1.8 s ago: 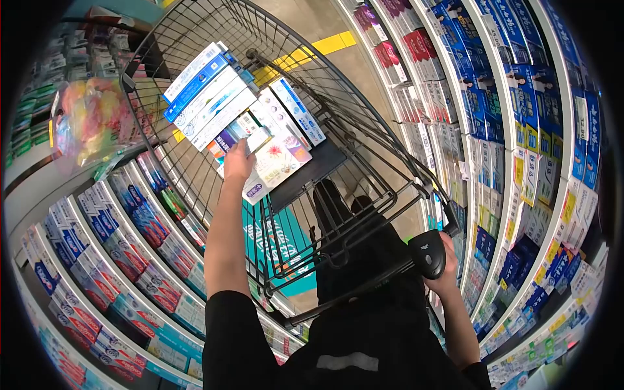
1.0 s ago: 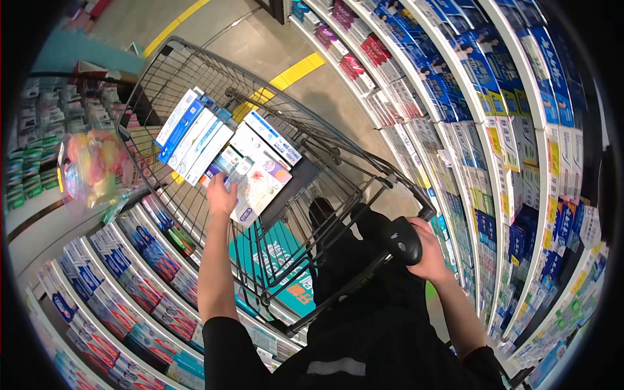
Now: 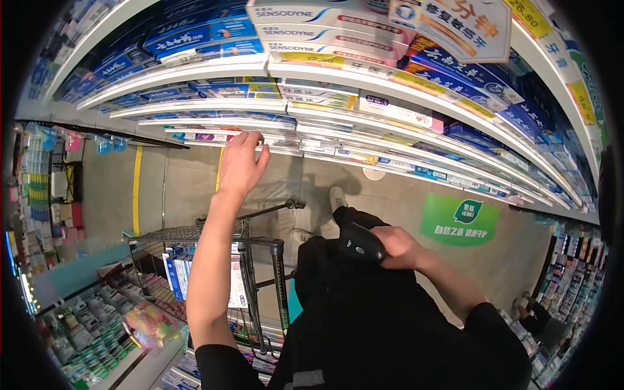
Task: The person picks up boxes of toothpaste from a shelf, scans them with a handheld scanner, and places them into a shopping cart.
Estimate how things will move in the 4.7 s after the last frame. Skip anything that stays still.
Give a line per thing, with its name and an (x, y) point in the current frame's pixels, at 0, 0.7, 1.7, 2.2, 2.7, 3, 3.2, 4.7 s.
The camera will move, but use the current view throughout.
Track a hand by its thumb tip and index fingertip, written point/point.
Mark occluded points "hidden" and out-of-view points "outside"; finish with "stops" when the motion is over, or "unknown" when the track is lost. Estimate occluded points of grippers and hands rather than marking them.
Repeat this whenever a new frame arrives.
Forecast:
black wire shopping cart: (219, 278) (204, 289) (185, 283) (169, 263) (151, 246) (147, 242) (149, 240) (144, 234)
black handheld barcode scanner: (361, 244) (306, 269) (214, 285) (193, 264) (181, 249) (176, 243) (174, 243) hidden
blue and yellow twin-pack toothpaste box: (237, 89) (237, 89) (237, 89) (237, 89) (237, 89) (237, 89) (237, 89) (219, 89)
left hand: (266, 146)/(260, 139) (237, 239)/(232, 231) (238, 331)/(242, 335) (211, 318)/(219, 323) (167, 296)/(168, 297) (143, 188)/(135, 175) (176, 136)/(170, 110) (200, 78)/(200, 70)
right hand: (378, 256)/(363, 240) (327, 275)/(309, 260) (229, 286)/(219, 279) (209, 264)/(196, 257) (196, 247)/(185, 240) (191, 247)/(180, 236) (190, 245)/(180, 235) (192, 239)/(175, 227)

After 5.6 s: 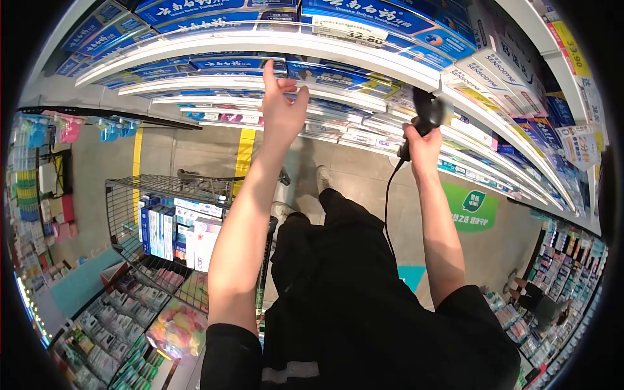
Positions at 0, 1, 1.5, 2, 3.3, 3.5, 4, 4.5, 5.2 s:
black handheld barcode scanner: (427, 109) (420, 109) (418, 107) (411, 108) (415, 113) (415, 116) (418, 118) (425, 125) (386, 127)
blue and yellow twin-pack toothpaste box: (346, 79) (347, 80) (353, 81) (347, 76) (359, 78) (361, 78) (363, 85) (359, 94) (304, 171)
left hand: (306, 90)/(269, 62) (308, 73)/(269, 55) (308, 70)/(273, 54) (311, 75)/(277, 56) (341, 80)/(328, 73) (342, 80)/(331, 73) (343, 82)/(325, 70) (314, 101)/(320, 98) (266, 182)/(256, 168)
right hand: (405, 125)/(410, 123) (425, 82)/(420, 77) (423, 77)/(415, 75) (414, 85)/(413, 77) (413, 91)/(416, 84) (413, 93)/(416, 88) (417, 100)/(420, 96) (418, 107)/(422, 104) (369, 152)/(370, 133)

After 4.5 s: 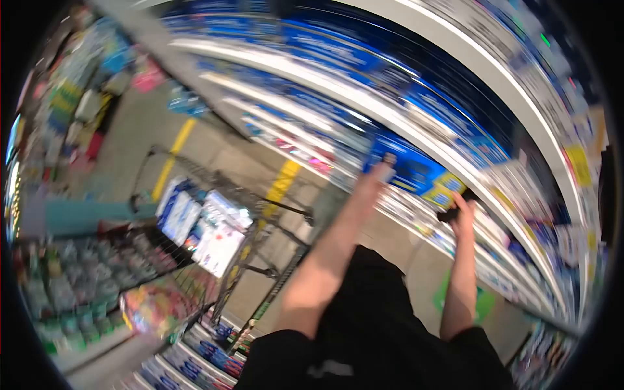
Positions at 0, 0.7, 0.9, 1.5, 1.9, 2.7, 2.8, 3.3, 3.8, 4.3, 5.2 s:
black handheld barcode scanner: (454, 210) (427, 203) (409, 207) (284, 245) (254, 223) (188, 204) (191, 200) (195, 197) (197, 198) (196, 197) (174, 196)
blue and yellow twin-pack toothpaste box: (414, 171) (347, 214) (320, 219) (244, 243) (256, 268) (209, 228) (208, 226) (214, 227) (214, 229) (209, 226) (203, 235)
left hand: (379, 165)/(383, 163) (322, 214)/(317, 199) (289, 228)/(281, 217) (208, 275)/(194, 270) (211, 289)/(206, 284) (174, 242)/(164, 242) (178, 242)/(161, 237) (193, 237)/(175, 236) (189, 235)/(178, 239) (185, 244)/(174, 239) (187, 252)/(179, 245)
right hand: (454, 194)/(457, 192) (408, 219)/(414, 204) (395, 222)/(395, 211) (287, 271)/(281, 259) (251, 241)/(251, 224) (191, 221)/(190, 215) (194, 217)/(192, 212) (198, 210)/(199, 207) (198, 212)/(196, 207) (200, 213)/(196, 206) (180, 213)/(180, 208)

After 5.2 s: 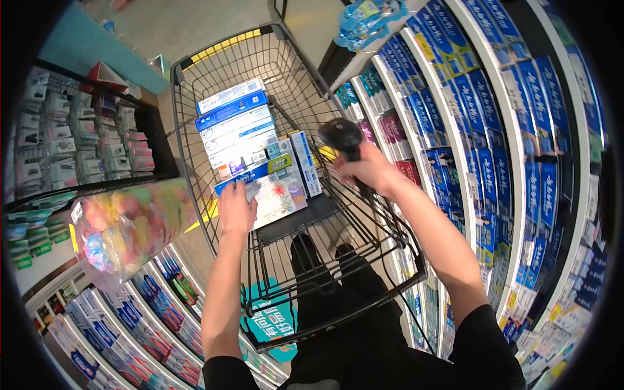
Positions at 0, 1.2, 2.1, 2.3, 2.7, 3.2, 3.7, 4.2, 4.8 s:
black wire shopping cart: (283, 180) (267, 184) (250, 143) (244, 132) (236, 124) stops
black handheld barcode scanner: (341, 138) (397, 296) (381, 248) (377, 232) (366, 211) stops
blue and yellow twin-pack toothpaste box: (253, 174) (220, 112) stops
left hand: (251, 200)/(241, 183) (303, 326)/(299, 327) (280, 277)/(269, 283) (285, 277)/(270, 275) (274, 265)/(256, 262) (275, 267)/(258, 258) (276, 267)/(261, 258) stops
right hand: (340, 171)/(336, 161) (402, 304)/(406, 285) (383, 267)/(394, 248) (376, 256)/(389, 236) (364, 235)/(379, 217) stops

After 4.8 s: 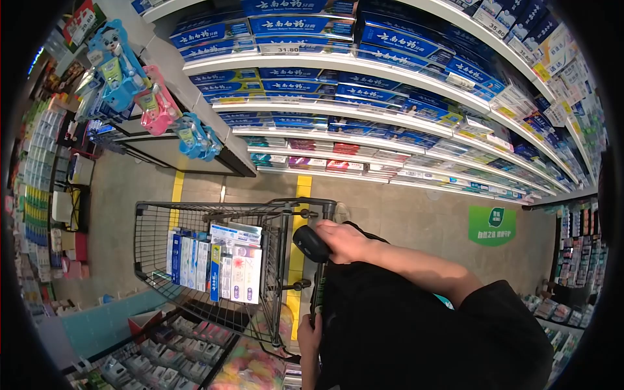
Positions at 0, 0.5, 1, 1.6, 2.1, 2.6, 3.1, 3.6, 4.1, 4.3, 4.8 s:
black wire shopping cart: (229, 266) (230, 266) (230, 267) (231, 266) (228, 263) (226, 257) (229, 253) (229, 254) (228, 256) stops
black handheld barcode scanner: (312, 244) (311, 244) (311, 244) (311, 244) (312, 244) (312, 239) (317, 240) (319, 240) (317, 234) (328, 202) (302, 239)
blue toothpaste box with yellow-green end: (226, 77) (226, 77) (226, 77) (226, 77) (226, 77) (226, 77) (237, 84) (229, 82) (244, 119) (244, 196) (243, 289)
left hand: (320, 314)/(313, 317) (319, 314)/(313, 317) (320, 314)/(312, 316) (320, 314)/(313, 315) (250, 278)/(247, 284) (243, 97)/(236, 74) (236, 83)/(232, 64) (227, 90)/(232, 70) (246, 132)/(242, 111) (259, 191)/(254, 180) (229, 281)/(255, 272)
right hand: (329, 253)/(320, 236) (330, 253)/(319, 236) (332, 252)/(320, 236) (328, 252)/(316, 236) (329, 252)/(320, 239) (333, 240)/(318, 231) (334, 237)/(320, 229) (335, 237)/(319, 229) (338, 237)/(316, 224) (341, 219)/(328, 205) (318, 256)/(303, 247)

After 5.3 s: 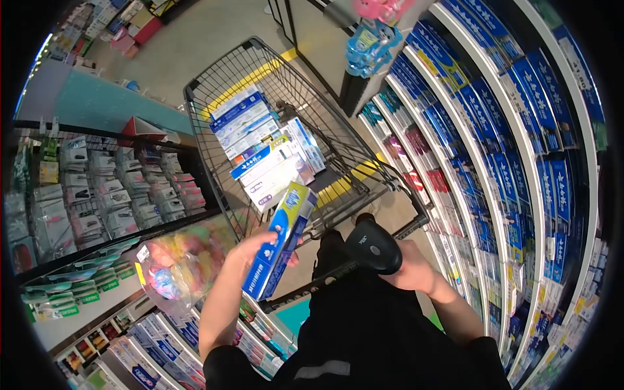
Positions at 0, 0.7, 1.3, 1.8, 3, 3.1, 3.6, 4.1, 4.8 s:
black wire shopping cart: (288, 166) (283, 164) (288, 161) (287, 161) (283, 160) (283, 162) (277, 159) (280, 154) (286, 153)
blue toothpaste box with yellow-green end: (279, 241) (232, 149) (251, 135) (256, 142) (284, 195) stops
left hand: (273, 234)/(298, 230) (224, 144)/(232, 141) (256, 144)/(248, 130) (261, 150)/(256, 138) (290, 201)/(283, 184) (288, 199)/(282, 184) (255, 158)/(246, 145) (244, 136)/(238, 132) (235, 123)/(231, 108)
right hand: (379, 269)/(371, 253) (375, 259)/(373, 239) (376, 254)/(374, 235) (376, 253)/(374, 235) (375, 254)/(373, 233) (375, 255)/(373, 234) (371, 253)/(371, 234) (372, 254)/(372, 235) (374, 261)/(378, 239)

